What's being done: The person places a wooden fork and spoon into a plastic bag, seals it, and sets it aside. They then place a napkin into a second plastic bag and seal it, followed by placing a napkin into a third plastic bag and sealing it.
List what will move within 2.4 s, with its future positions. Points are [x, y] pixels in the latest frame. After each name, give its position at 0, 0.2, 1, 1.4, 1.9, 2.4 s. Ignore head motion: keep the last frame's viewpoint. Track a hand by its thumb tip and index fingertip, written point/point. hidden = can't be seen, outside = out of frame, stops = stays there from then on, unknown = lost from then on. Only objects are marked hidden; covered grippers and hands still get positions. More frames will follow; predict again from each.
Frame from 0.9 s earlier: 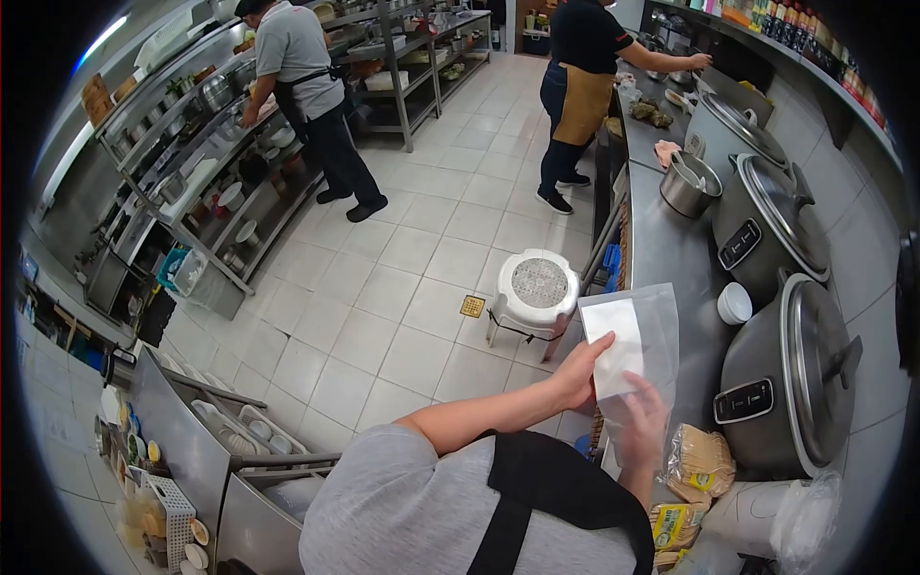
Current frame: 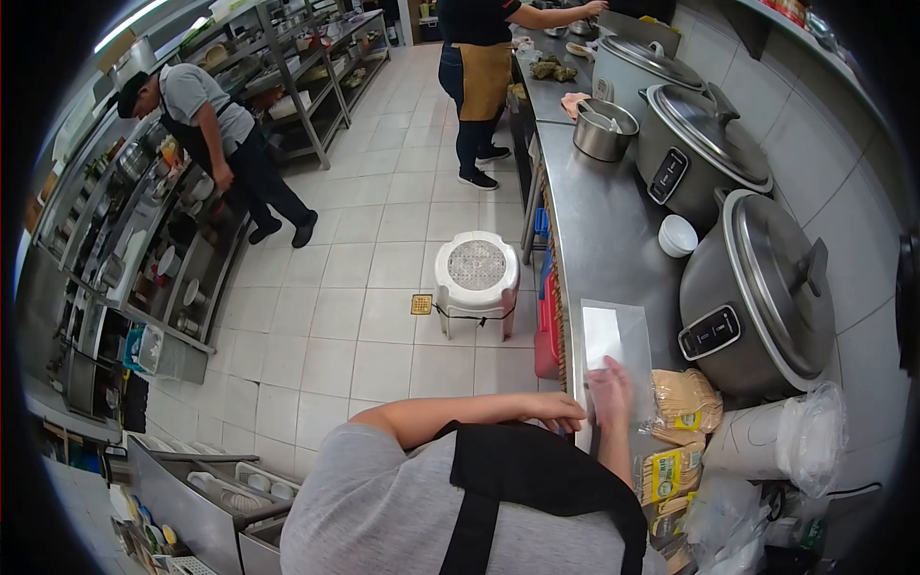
left hand: [586, 411]/[583, 423] [570, 390]/[572, 388] [568, 370]/[587, 350] [573, 369]/[591, 348] stops

